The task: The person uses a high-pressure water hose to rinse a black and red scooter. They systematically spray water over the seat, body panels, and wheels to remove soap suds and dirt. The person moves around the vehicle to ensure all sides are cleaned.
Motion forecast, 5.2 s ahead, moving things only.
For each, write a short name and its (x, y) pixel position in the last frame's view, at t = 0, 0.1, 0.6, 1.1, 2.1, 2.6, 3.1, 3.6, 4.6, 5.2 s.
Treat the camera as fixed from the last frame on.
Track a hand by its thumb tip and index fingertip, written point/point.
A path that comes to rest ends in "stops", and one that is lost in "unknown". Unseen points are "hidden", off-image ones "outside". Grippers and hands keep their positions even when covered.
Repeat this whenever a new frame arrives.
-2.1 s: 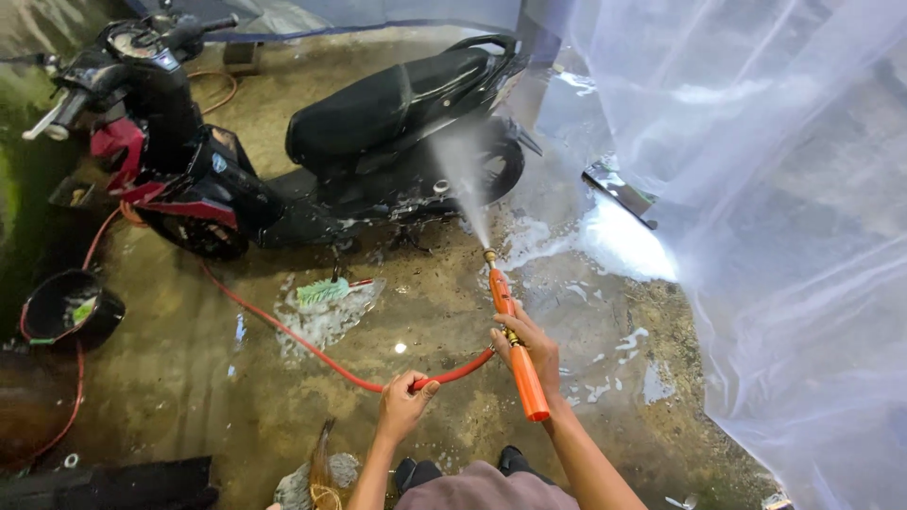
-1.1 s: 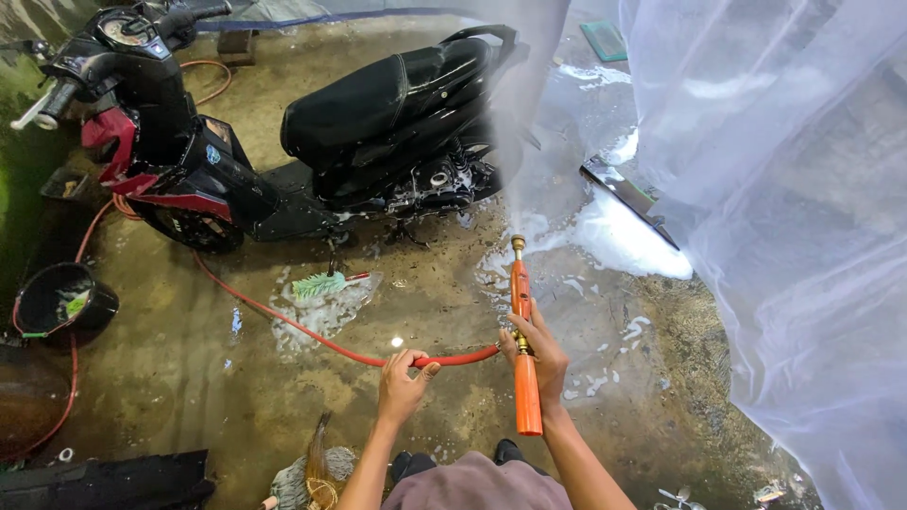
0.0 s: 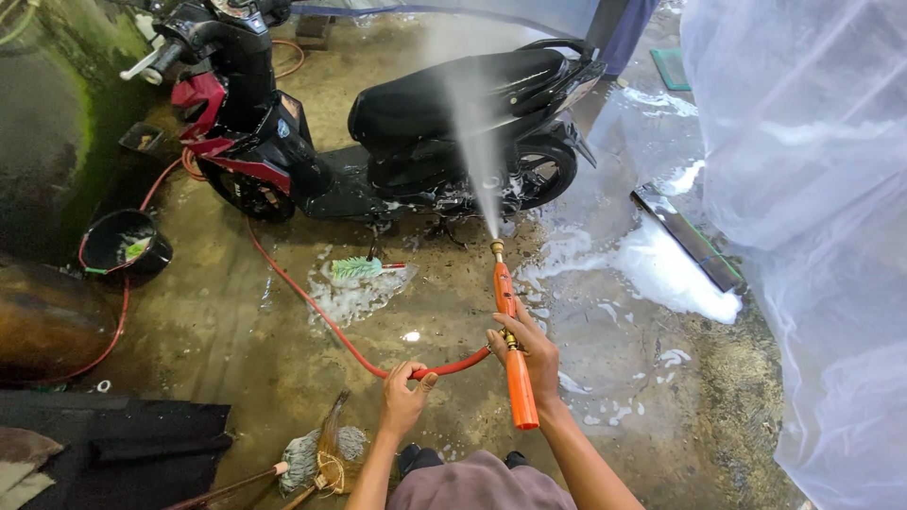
orange spray gun: (510, 336) (505, 335) (472, 333) (450, 330) (507, 332) (535, 336) (561, 340) (560, 348) (539, 351) (541, 355)
red water hose: (326, 319) (322, 318) (305, 322) (295, 320) (322, 314) (335, 311) (342, 305) (339, 311) (335, 319) (339, 320)
left hand: (438, 377)/(426, 376) (435, 378)/(423, 375) (413, 386)/(405, 387) (397, 391)/(389, 390) (436, 375)/(423, 376) (454, 365)/(440, 362) (473, 355)/(457, 355) (475, 364)/(459, 366) (460, 378)/(445, 380) (461, 382)/(446, 384)
right hand: (488, 338)/(497, 315) (484, 340)/(492, 314) (451, 339)/(457, 313) (432, 337)/(435, 315) (487, 335)/(497, 312) (510, 339)/(526, 314) (536, 334)/(550, 315) (539, 339)/(548, 323) (522, 348)/(529, 330) (523, 357)/(533, 335)

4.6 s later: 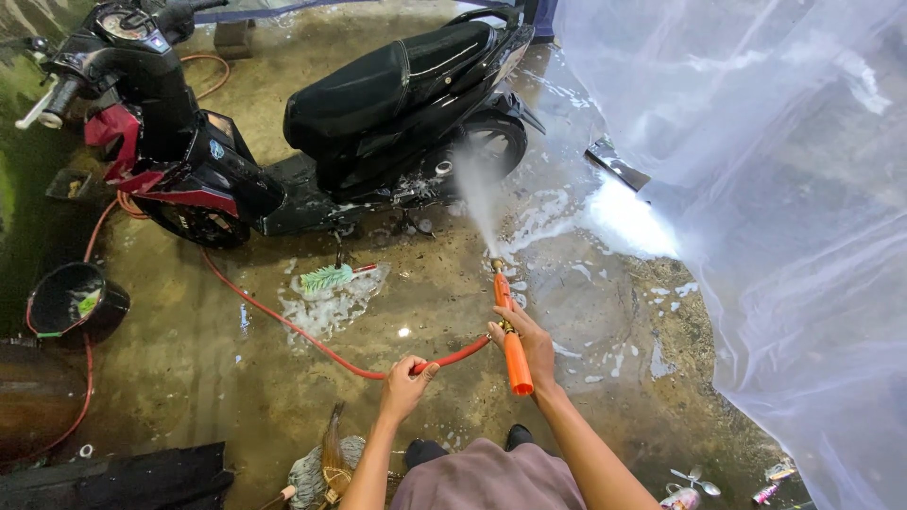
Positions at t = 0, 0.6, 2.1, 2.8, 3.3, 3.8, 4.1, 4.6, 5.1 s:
orange spray gun: (507, 326) (511, 330) (483, 335) (479, 335) (475, 337) (473, 342) (475, 339) (475, 341) (483, 342)
left hand: (440, 367)/(427, 372) (442, 370)/(428, 375) (425, 388)/(415, 398) (423, 391)/(412, 401) (425, 397)/(413, 406) (422, 400)/(411, 408) (423, 398)/(412, 409) (425, 399)/(413, 408) (432, 397)/(420, 407)
right hand: (490, 327)/(494, 308) (494, 334)/(501, 311) (466, 343)/(469, 319) (464, 345)/(466, 321) (461, 348)/(461, 326) (459, 351)/(460, 328) (459, 349)/(461, 326) (459, 352)/(459, 328) (467, 352)/(468, 327)

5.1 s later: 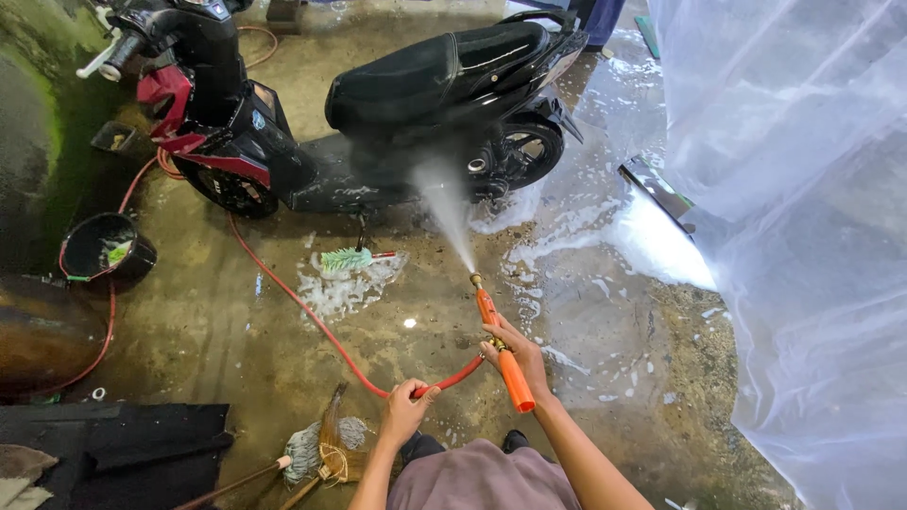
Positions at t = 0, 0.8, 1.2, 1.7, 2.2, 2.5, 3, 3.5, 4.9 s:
orange spray gun: (499, 343) (494, 342) (500, 343) (515, 343) (532, 348) (541, 351) (546, 341) (549, 344) (538, 352)
red water hose: (317, 323) (317, 326) (315, 320) (321, 316) (329, 310) stops
left hand: (440, 390)/(426, 398) (436, 392)/(423, 398) (439, 389)/(425, 395) (450, 382)/(435, 388) (463, 381)/(448, 385) (469, 379)/(453, 384) (474, 369)/(458, 373) (472, 364)/(457, 365) (471, 380)/(455, 384)
right hand: (482, 351)/(486, 326) (479, 351)/(481, 331) (484, 352)/(487, 336) (500, 350)/(504, 333) (515, 354)/(523, 337) (523, 355)/(530, 338) (528, 344)/(534, 330) (531, 345)/(540, 331) (519, 358)/(526, 339)

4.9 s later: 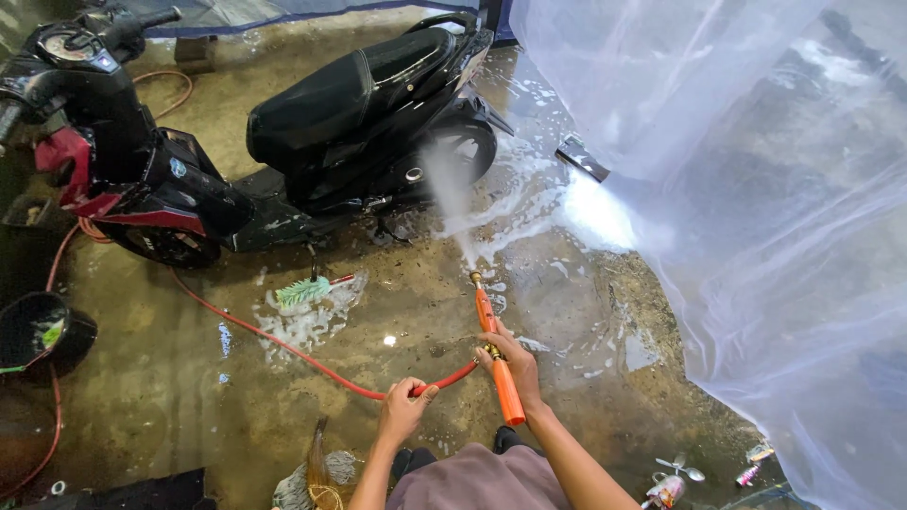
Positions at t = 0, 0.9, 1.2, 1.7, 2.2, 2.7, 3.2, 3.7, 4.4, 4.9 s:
orange spray gun: (493, 348) (488, 346) (481, 347) (495, 348) (494, 346) (497, 331) (509, 333) (505, 335) (507, 339) (490, 338)
left hand: (438, 389)/(424, 396) (435, 389)/(422, 394) (431, 393)/(418, 400) (437, 385)/(424, 389) (438, 385)/(425, 389) (440, 368)/(426, 372) (450, 362)/(433, 366) (446, 364)/(429, 369) (448, 368)/(431, 373) (439, 380)/(424, 387)
right hand: (476, 357)/(480, 338) (473, 355)/(476, 337) (466, 357)/(467, 340) (477, 355)/(480, 339) (478, 356)/(480, 337) (480, 339)/(485, 322) (491, 335)/(495, 319) (488, 337)/(493, 323) (489, 342)/(493, 327) (475, 347)/(478, 331)

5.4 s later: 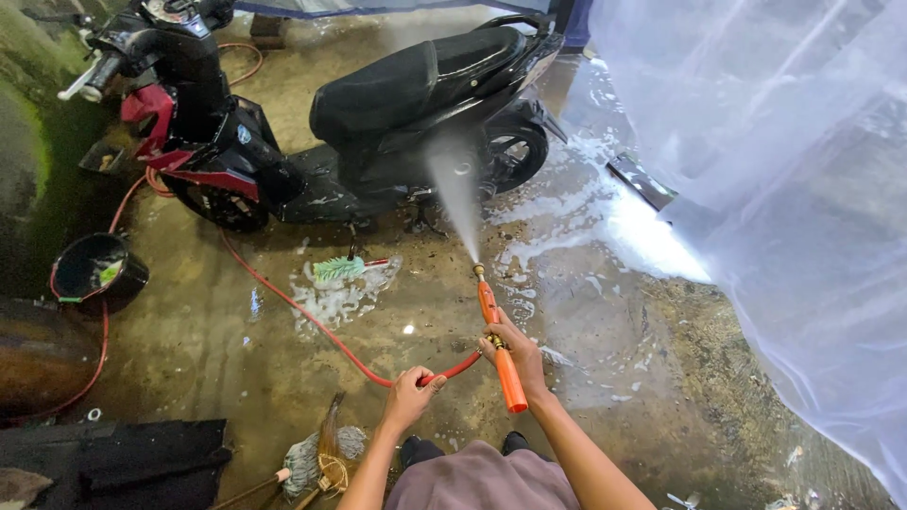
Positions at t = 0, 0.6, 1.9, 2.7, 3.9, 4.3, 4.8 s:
orange spray gun: (496, 339) (491, 340) (521, 341) (531, 347) (396, 331) (380, 292) (364, 235)
red water hose: (316, 323) (310, 330) (323, 317) (323, 318) (262, 317) (249, 309) (237, 268)
left hand: (446, 379)/(429, 389) (440, 382)/(426, 396) (463, 372)/(446, 378) (467, 368)/(450, 374) (365, 386)/(357, 399) (355, 347)/(349, 361) (344, 297)/(343, 318)
right hand: (481, 347)/(486, 332) (477, 349)/(481, 340) (504, 347)/(510, 332) (514, 348)/(521, 337) (384, 341)/(385, 329) (364, 296)/(366, 285) (353, 244)/(356, 239)

